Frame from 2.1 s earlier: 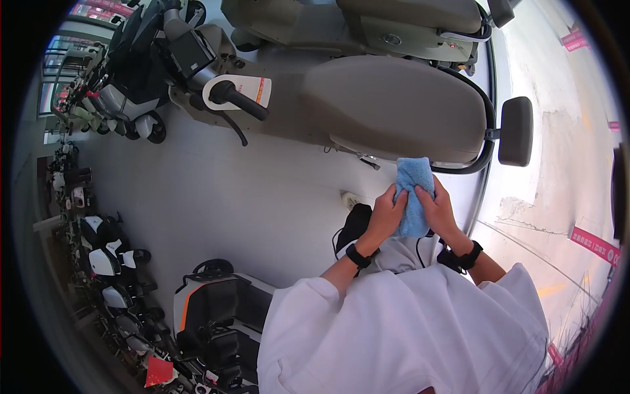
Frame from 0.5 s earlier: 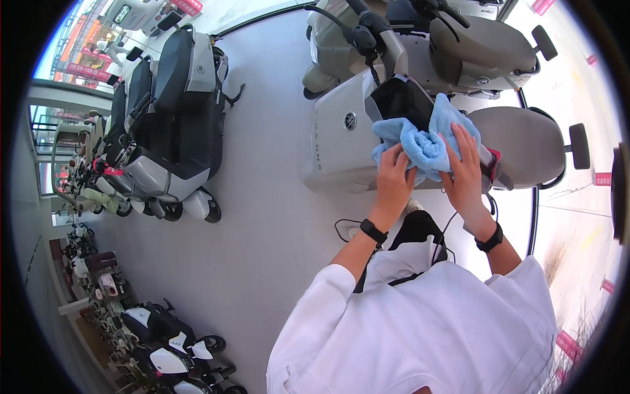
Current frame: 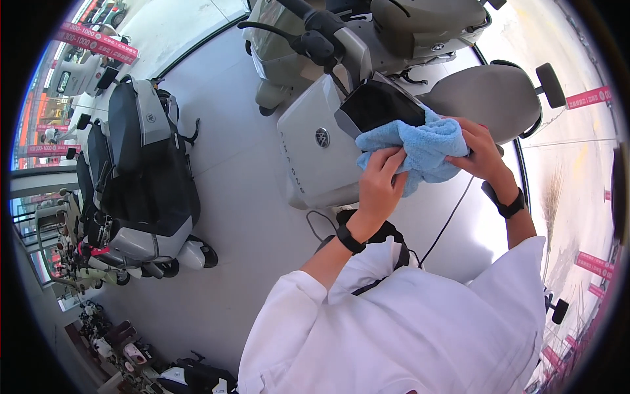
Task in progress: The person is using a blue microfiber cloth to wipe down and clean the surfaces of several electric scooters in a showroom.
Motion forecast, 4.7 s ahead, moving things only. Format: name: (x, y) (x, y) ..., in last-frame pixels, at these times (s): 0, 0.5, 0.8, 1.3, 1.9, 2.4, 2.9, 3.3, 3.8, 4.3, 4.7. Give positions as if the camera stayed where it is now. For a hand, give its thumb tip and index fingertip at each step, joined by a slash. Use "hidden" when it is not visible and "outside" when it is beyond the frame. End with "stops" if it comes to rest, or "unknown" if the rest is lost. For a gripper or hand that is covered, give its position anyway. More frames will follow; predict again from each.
blue microfiber cloth: (417, 148) (418, 150) (429, 158) (446, 164) (435, 167) (397, 145) (348, 167) (312, 179) (348, 135) (315, 161) (336, 136)
left hand: (404, 169)/(406, 150) (398, 168)/(397, 156) (405, 180)/(412, 161) (428, 181)/(443, 160) (417, 176)/(431, 157) (365, 150)/(372, 134) (335, 169)/(332, 155) (301, 181)/(301, 170) (327, 142)/(334, 118) (299, 158)/(308, 149) (318, 132)/(328, 122)
right hand: (446, 159)/(443, 129) (453, 167)/(441, 137) (464, 173)/(452, 151) (477, 171)/(466, 157) (458, 192)/(453, 164) (410, 165)/(418, 144) (352, 190)/(351, 166) (318, 202)/(315, 181) (346, 166)/(365, 158) (312, 185)/(324, 178) (330, 160)/(343, 163)

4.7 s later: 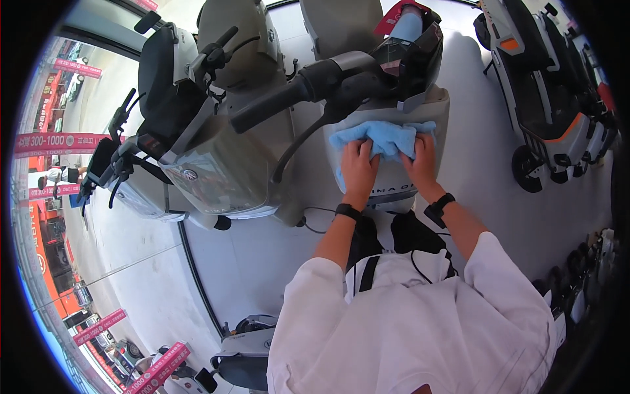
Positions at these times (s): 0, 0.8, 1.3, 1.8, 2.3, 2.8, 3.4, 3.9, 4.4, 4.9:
blue microfiber cloth: (384, 138) (403, 140) (412, 141) (391, 215) (470, 202) (525, 190) (555, 161) (579, 168) (603, 119) (589, 115)
left hand: (375, 155)/(371, 141) (400, 158)/(393, 143) (404, 161)/(402, 147) (377, 225)/(376, 215) (458, 216)/(457, 204) (515, 201)/(518, 191) (545, 161)/(549, 153) (573, 166)/(577, 161) (599, 123)/(603, 124) (583, 126)/(589, 121)
right hand: (403, 151)/(411, 137) (428, 146)/(436, 134) (435, 147)/(442, 133) (407, 224)/(410, 212) (482, 212)/(483, 199) (531, 200)/(532, 193) (559, 174)/(560, 170) (579, 178)/(581, 176) (603, 130)/(608, 128) (592, 119)/(595, 114)

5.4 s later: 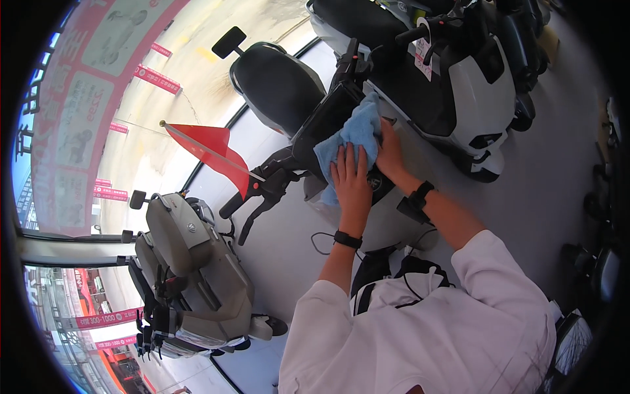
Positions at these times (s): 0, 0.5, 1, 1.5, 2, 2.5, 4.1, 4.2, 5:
blue microfiber cloth: (354, 138) (383, 204) (375, 174) (398, 200) (406, 199) (405, 179) (397, 231) (398, 231) (390, 231)
left hand: (360, 173)/(362, 147) (373, 228)/(378, 214) (364, 203)/(370, 185) (388, 225)/(397, 212) (401, 223)/(404, 209) (398, 205)/(400, 187) (385, 251)/(377, 245) (388, 251)/(380, 244) (386, 243)/(373, 238)
right hand: (371, 136)/(374, 117) (404, 207)/(402, 192) (395, 174)/(400, 161) (414, 196)/(417, 182) (419, 198)/(425, 188) (419, 182)/(422, 171) (408, 229)/(396, 220) (410, 227)/(399, 218) (400, 234)/(388, 227)

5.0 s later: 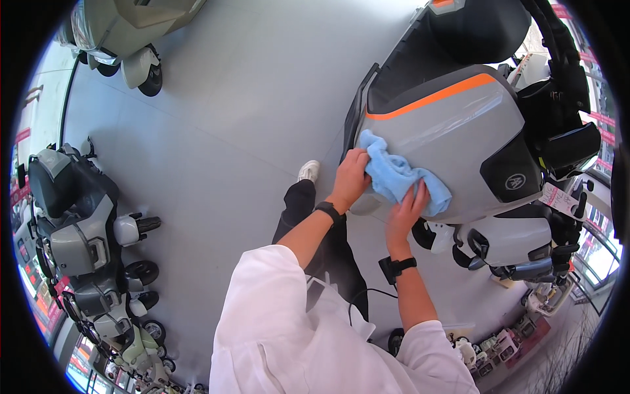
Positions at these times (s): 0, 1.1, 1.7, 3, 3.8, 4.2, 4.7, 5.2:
blue microfiber cloth: (396, 175) (492, 92) (414, 113) (278, 125) outside outside outside outside
left hand: (366, 170)/(372, 152) (462, 73)/(474, 63) (407, 113)/(412, 104) (251, 143)/(256, 117) outside outside unknown
right hand: (400, 192)/(409, 177) (498, 122)/(506, 91) (411, 139)/(400, 111) (287, 147)/(298, 125) outside outside outside outside

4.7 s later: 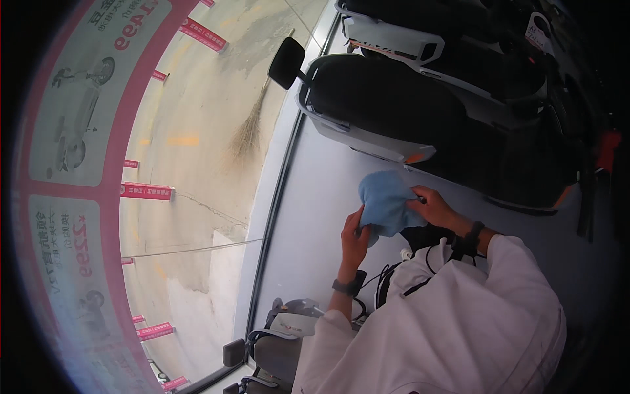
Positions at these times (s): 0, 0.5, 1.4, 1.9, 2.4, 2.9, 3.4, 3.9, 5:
blue microfiber cloth: (386, 203) (357, 102) (348, 86) (402, 107) (364, 104) (398, 78) (403, 111) (430, 91) (361, 107)
left hand: (367, 225)/(364, 204) (339, 117)/(345, 98) (335, 95)/(334, 82) (394, 122)/(395, 103) (344, 117)/(347, 103) (389, 88)/(389, 76) (384, 122)/(390, 111) (420, 95)/(422, 85) (335, 122)/(345, 109)
right hand: (408, 201)/(405, 193) (389, 113)/(389, 108) (350, 93)/(358, 78) (410, 118)/(416, 102) (363, 115)/(369, 101) (405, 86)/(414, 78) (402, 122)/(409, 110) (436, 95)/(444, 92) (364, 119)/(364, 108)

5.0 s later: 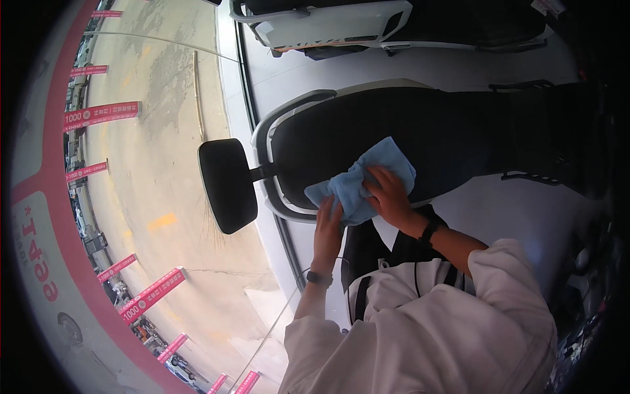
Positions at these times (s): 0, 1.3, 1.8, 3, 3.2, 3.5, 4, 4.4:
blue microfiber cloth: (359, 181) (234, 131) (258, 212) (417, 174) (419, 173) (380, 187) (395, 210) (402, 209)
left hand: (338, 220)/(343, 200) (215, 145)/(239, 136) (261, 219)/(273, 205) (427, 196)/(415, 175) (420, 195)/(413, 176) (371, 208)/(364, 193) (385, 219)/(385, 210) (393, 222)/(398, 216)
right hand: (371, 197)/(365, 184) (237, 128)/(248, 133) (258, 224)/(260, 198) (445, 180)/(441, 170) (444, 183)/(442, 174) (398, 195)/(396, 188) (411, 212)/(412, 205) (414, 209)/(421, 201)

